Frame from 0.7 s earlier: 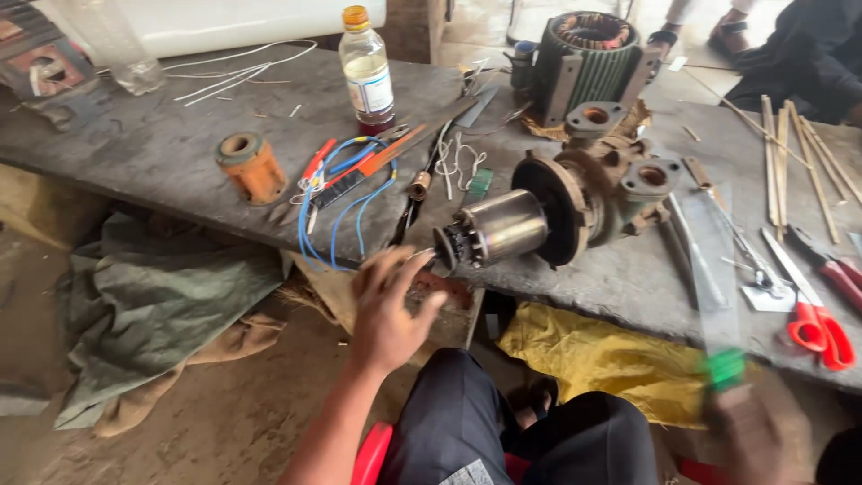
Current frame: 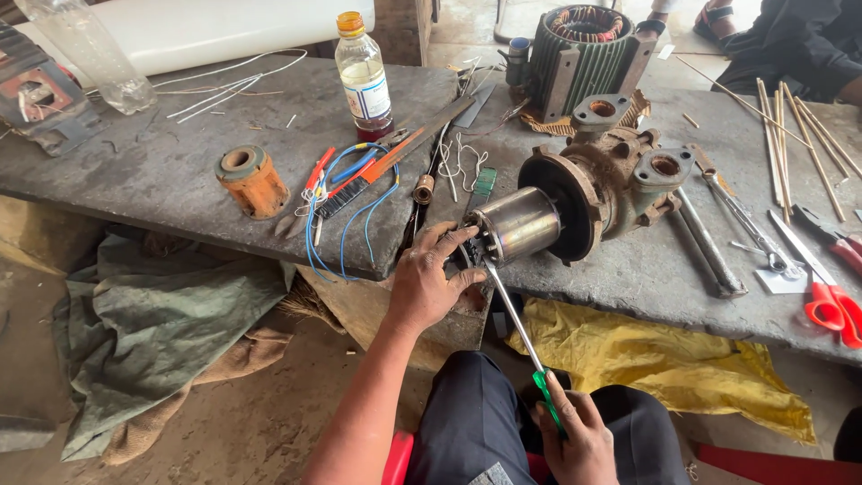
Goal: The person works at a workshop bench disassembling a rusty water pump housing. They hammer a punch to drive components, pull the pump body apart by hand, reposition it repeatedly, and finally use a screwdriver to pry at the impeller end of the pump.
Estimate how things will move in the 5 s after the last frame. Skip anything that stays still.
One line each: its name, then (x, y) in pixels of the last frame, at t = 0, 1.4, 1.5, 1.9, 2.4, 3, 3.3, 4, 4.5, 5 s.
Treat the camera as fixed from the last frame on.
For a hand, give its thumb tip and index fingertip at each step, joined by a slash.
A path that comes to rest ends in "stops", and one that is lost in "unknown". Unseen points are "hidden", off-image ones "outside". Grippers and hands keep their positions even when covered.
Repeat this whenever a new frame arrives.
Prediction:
green-handled screwdriver: (527, 344) (516, 332) (510, 333) (498, 339) (508, 338) (512, 324) (510, 325) (507, 321) (513, 335) (522, 367)
left hand: (485, 274)/(471, 227) (473, 271)/(460, 229) (472, 272)/(459, 228) (476, 273)/(462, 230) (478, 273)/(464, 231) (475, 273)/(461, 229) (471, 272)/(462, 231) (471, 271)/(459, 230) (474, 269)/(454, 222) (479, 273)/(439, 237)
right hand: (540, 408)/(546, 372) (529, 392)/(532, 361) (523, 395)/(529, 360) (489, 393)/(500, 354) (513, 391)/(520, 352) (525, 385)/(526, 343) (531, 381)/(528, 341) (517, 373)/(520, 333) (515, 380)/(519, 341) (535, 426)/(538, 388)

